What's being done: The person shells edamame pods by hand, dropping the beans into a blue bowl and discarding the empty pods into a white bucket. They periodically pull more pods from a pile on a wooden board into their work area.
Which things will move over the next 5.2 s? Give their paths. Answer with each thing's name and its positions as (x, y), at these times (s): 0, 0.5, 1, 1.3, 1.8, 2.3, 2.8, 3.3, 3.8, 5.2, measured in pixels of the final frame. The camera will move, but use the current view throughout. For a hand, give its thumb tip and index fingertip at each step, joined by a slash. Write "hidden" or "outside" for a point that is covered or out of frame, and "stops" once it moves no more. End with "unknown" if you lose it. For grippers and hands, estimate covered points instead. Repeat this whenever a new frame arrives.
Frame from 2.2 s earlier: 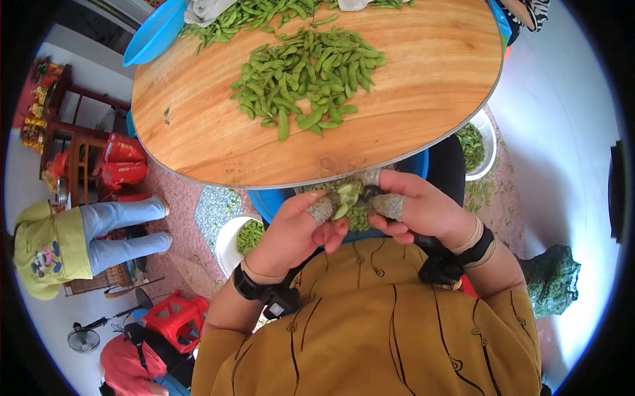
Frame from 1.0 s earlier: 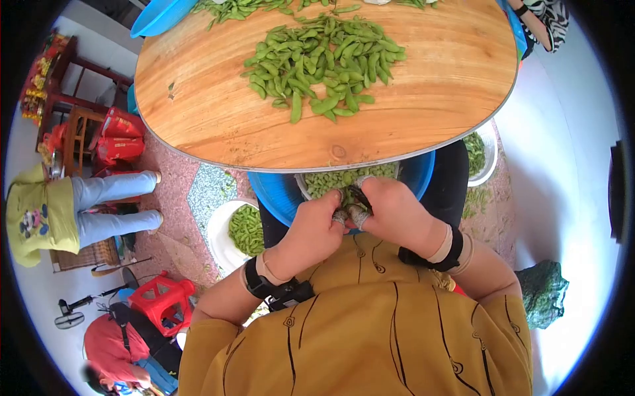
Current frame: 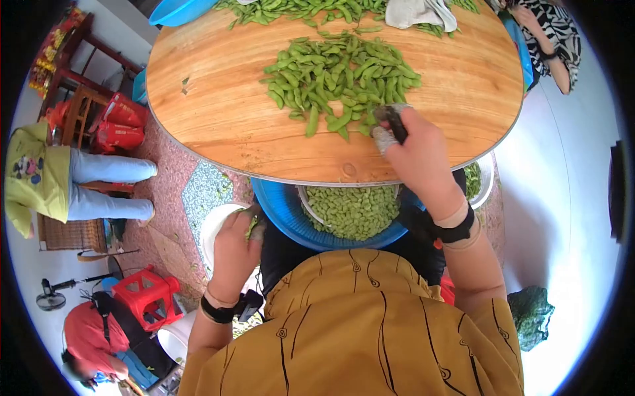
green edamame pod: hidden (383, 143) (377, 142) (384, 160) (380, 184) (367, 206) (257, 222) hidden hidden hidden
green edamame pod: hidden hidden (392, 144) (392, 144) (392, 144) (392, 144) (387, 143) (371, 193) (364, 196) (367, 191)
small black shelling blade: (395, 124) (409, 141) (414, 158) (407, 174) (399, 186) (394, 207) (398, 159) (392, 179) (391, 188) (391, 203)
left hand: (256, 229)/(256, 208) (361, 151)/(370, 130) (355, 161)/(370, 149) (368, 181)/(380, 170) (357, 198)/(372, 189) (357, 208)/(362, 209) (266, 233)/(260, 217) (354, 219)/(363, 204) (342, 213)/(362, 200) (357, 203)/(363, 197)
right hand: (379, 133)/(391, 126) (394, 152)/(393, 136) (416, 170)/(403, 139) (412, 196)/(390, 158) (397, 206)/(376, 178) (382, 224)/(380, 200) (390, 165)/(399, 150) (380, 193)/(380, 198) (379, 202)/(377, 195) (384, 201)/(373, 185)

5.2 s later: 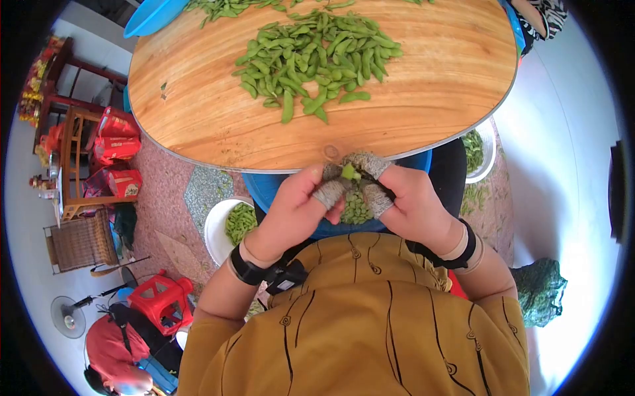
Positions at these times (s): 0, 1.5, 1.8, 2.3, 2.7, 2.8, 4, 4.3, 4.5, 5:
green edamame pod: (349, 173) (236, 236) hidden hidden hidden hidden hidden hidden hidden hidden
green edamame pod: (355, 97) (355, 97) (353, 101) (362, 164) (353, 159) (352, 160) (363, 208) (359, 209) (325, 212) (253, 216)
small black shelling blade: (375, 184) (378, 121) (374, 106) (411, 161) (382, 163) (379, 162) (384, 196) (384, 198) (389, 195) (398, 121)
left hand: (341, 188)/(347, 181) (239, 241)/(231, 241) (244, 240)/(235, 235) (353, 189)/(366, 178) (340, 180)/(351, 173) (328, 175)/(352, 158) (350, 222)/(364, 222) (337, 216)/(344, 217) (361, 217)/(365, 217) (256, 219)/(244, 219)
right hand: (368, 183)/(353, 167) (374, 129)/(380, 121) (372, 110)/(380, 107) (402, 180)/(387, 147) (386, 186)/(358, 154) (379, 180)/(352, 151) (377, 210)/(385, 195) (388, 205)/(387, 188) (385, 211)/(384, 196) (383, 133)/(392, 120)

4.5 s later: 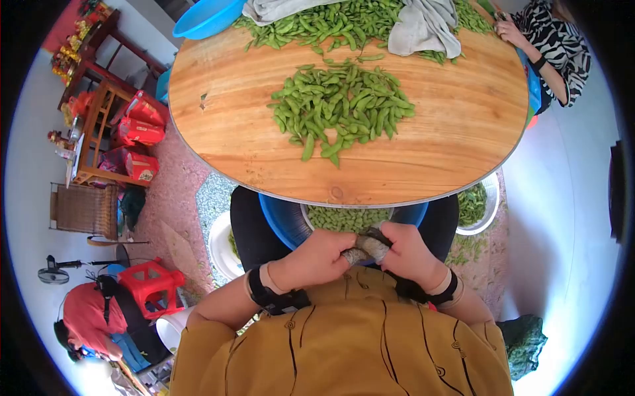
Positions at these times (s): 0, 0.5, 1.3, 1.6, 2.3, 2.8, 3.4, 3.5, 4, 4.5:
green edamame pod: (322, 239) (260, 229) hidden hidden hidden hidden hidden hidden hidden hidden
green edamame pod: hidden hidden (371, 181) (351, 174) (358, 202) (350, 213) (339, 237) (338, 244) hidden hidden
small black shelling blade: (378, 236) (394, 177) (400, 179) (374, 190) (374, 204) (380, 217) (360, 236) (360, 239) (354, 235) (379, 196)
left hand: (351, 249)/(354, 250) (264, 233)/(253, 231) (342, 193)/(360, 192) (334, 195)/(352, 192) (347, 221)/(349, 220) (334, 225)/(343, 226) (321, 234)/(329, 237) (322, 247)/(329, 250) (336, 242)/(337, 241) (250, 249)/(246, 241)
right hand: (372, 248)/(373, 236) (380, 185)/(390, 176) (382, 186)/(380, 165) (372, 209)/(365, 185) (370, 216)/(355, 208) (363, 229)/(357, 224) (356, 240)/(363, 231) (351, 249)/(360, 239) (344, 241)/(355, 236) (367, 199)/(375, 186)

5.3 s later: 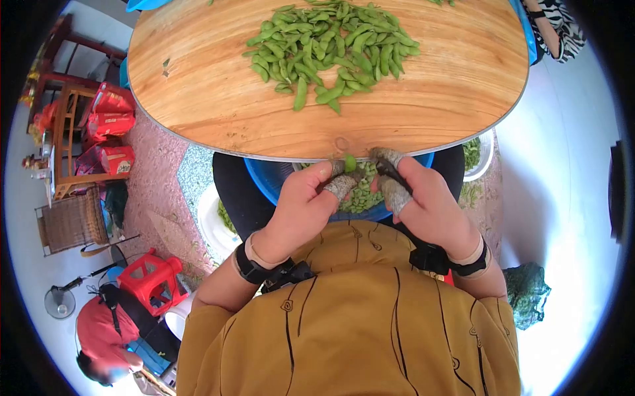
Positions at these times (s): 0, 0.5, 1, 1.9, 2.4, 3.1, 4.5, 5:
green edamame pod: (350, 163) (359, 180) (355, 178) (339, 198) (321, 193) hidden hidden hidden
green edamame pod: hidden hidden hidden hidden hidden (370, 95) (361, 170) (351, 170)
small black shelling blade: (392, 173) (383, 182) (382, 183) (371, 187) (369, 194) (413, 92) (386, 177) (374, 178)
left hand: (337, 187)/(355, 182) (336, 193)/(346, 183) (339, 196)/(338, 180) (316, 206)/(328, 205) (301, 212)/(307, 213) (302, 153)/(309, 135) (348, 178)/(362, 184) (336, 186)/(341, 191)
right hand: (388, 186)/(383, 179) (387, 198)/(372, 187) (384, 197)/(365, 191) (375, 202)/(379, 187) (363, 199)/(366, 187) (395, 100)/(402, 78) (379, 179)/(367, 173) (372, 195)/(360, 192)

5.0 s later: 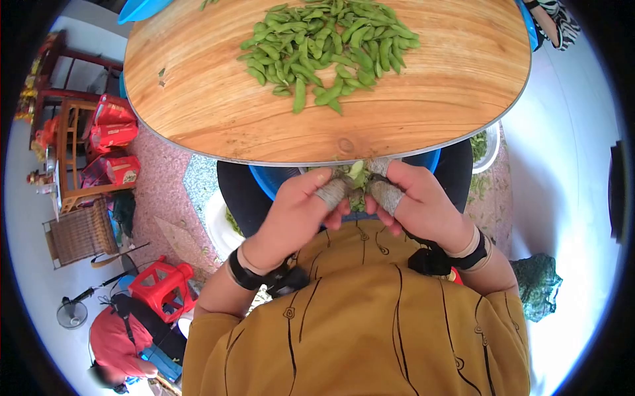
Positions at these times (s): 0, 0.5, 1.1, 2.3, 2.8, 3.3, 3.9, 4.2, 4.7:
green edamame pod: (356, 172) (363, 196) (358, 211) hidden hidden hidden hidden hidden hidden
green edamame pod: hidden hidden hidden (368, 155) (295, 166) hidden hidden hidden hidden
green edamame pod: hidden hidden hidden hidden hidden (359, 102) (354, 153) (361, 167) (367, 194)
small black shelling blade: (381, 180) (387, 191) (385, 189) (411, 134) (402, 118) (396, 111) (386, 171) (383, 166) (390, 174)
left hand: (341, 190)/(347, 195) (330, 217)/(362, 208) (328, 228)/(351, 220) (336, 168)/(355, 145) (288, 183)/(290, 172) (275, 191)/(276, 171) (332, 186)/(347, 166) (335, 184)/(340, 178) (350, 198)/(370, 199)
right hand: (380, 198)/(366, 195) (378, 204)/(388, 192) (385, 205)/(383, 192) (389, 160)/(377, 142) (394, 129)/(394, 101) (377, 125)/(386, 111) (385, 184)/(365, 142) (383, 184)/(356, 163) (387, 192)/(378, 189)

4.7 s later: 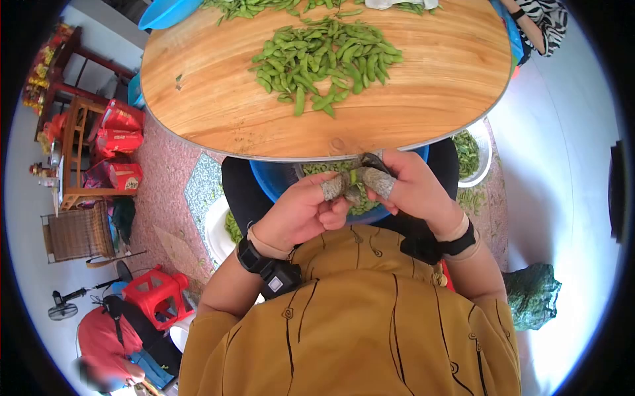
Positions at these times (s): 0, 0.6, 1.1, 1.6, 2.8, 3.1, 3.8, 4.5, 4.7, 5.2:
green edamame pod: (354, 181) (352, 206) (351, 180) (226, 200) hidden hidden hidden hidden hidden hidden
green edamame pod: hidden hidden hidden hidden (353, 175) (358, 185) (343, 184) (341, 193) (344, 193) (249, 207)
small black shelling blade: (374, 163) (374, 193) (376, 171) (357, 153) (380, 181) (380, 187) (361, 183) (367, 193) (369, 191) (375, 136)
left hand: (340, 184)/(357, 186) (344, 201)/(354, 210) (343, 174)/(352, 187) (235, 202)/(217, 187) (349, 192)/(356, 192) (346, 193)/(349, 190) (335, 199)/(332, 192) (325, 208)/(339, 196) (330, 208)/(334, 194) (238, 215)/(246, 198)
right hand: (372, 178)/(365, 177) (368, 210)/(369, 196) (365, 188)/(369, 174) (354, 159)/(353, 144) (372, 197)/(370, 181) (376, 199)/(363, 184) (360, 192)/(349, 194) (368, 199)/(370, 187) (359, 207)/(360, 201) (354, 152)/(364, 138)

